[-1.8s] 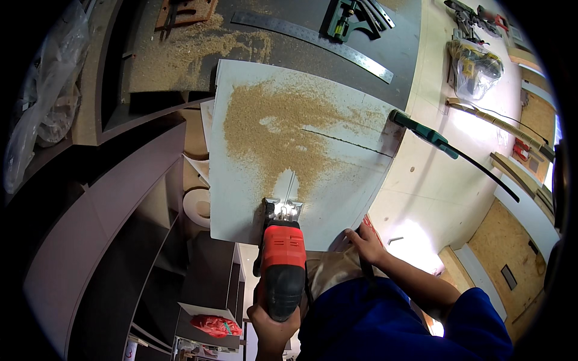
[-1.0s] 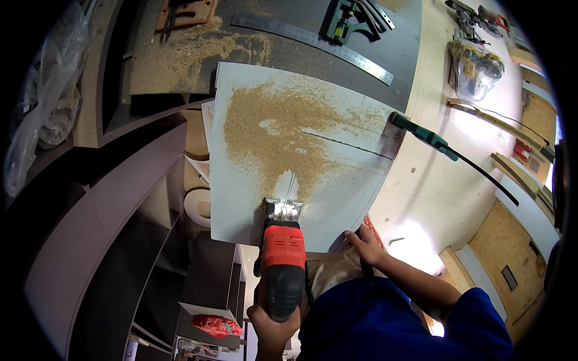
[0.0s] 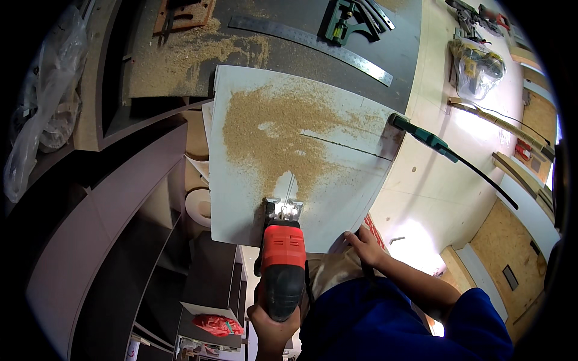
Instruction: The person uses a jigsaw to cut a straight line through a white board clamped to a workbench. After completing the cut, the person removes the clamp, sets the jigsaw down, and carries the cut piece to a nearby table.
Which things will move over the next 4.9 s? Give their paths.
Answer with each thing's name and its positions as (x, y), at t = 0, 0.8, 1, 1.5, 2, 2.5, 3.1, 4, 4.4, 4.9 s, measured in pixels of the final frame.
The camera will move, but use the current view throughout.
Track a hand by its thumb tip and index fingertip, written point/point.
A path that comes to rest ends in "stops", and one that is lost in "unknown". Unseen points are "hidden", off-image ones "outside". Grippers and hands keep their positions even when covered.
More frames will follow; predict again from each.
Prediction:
left hand: (292, 298)/(276, 281) (293, 298)/(276, 280) (294, 299)/(275, 280) (290, 300)/(282, 290) (291, 299)/(283, 293) (297, 298)/(280, 280) (299, 298)/(284, 282) (300, 296)/(286, 282) (301, 295)/(286, 282) (295, 297)/(285, 289)

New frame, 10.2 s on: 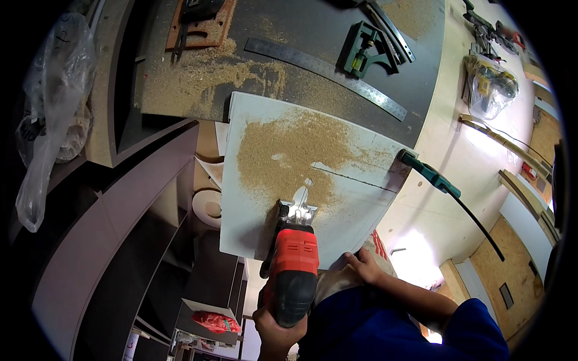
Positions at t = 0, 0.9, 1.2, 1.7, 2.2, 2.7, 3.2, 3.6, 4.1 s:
left hand: (297, 305)/(289, 302) (298, 304)/(290, 300) (298, 305)/(291, 299) (298, 304)/(292, 297) (304, 304)/(290, 288) (308, 300)/(292, 283) stops

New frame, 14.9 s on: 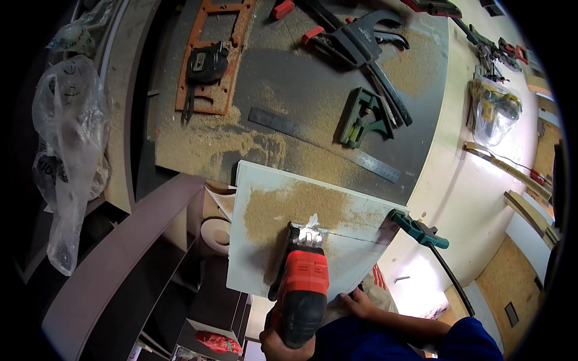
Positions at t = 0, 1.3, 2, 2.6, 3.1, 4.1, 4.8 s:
red and black jigsaw: (304, 283) (305, 282) (306, 280) (307, 278) (308, 276) (294, 279) (274, 242)
rectangular white board piece: (346, 266) (345, 265) (345, 264) (345, 265) (345, 265) (399, 259) (479, 318)
left hand: (307, 323)/(297, 318) (309, 322)/(297, 316) (310, 321)/(297, 313) (311, 320)/(297, 314) (314, 319)/(299, 312) (304, 281)/(294, 274) (277, 241)/(242, 219)
right hand: (340, 294)/(340, 285) (341, 295)/(340, 286) (342, 294)/(341, 285) (340, 295)/(340, 286) (342, 296)/(342, 288) (406, 280)/(401, 279) (459, 338)/(458, 333)

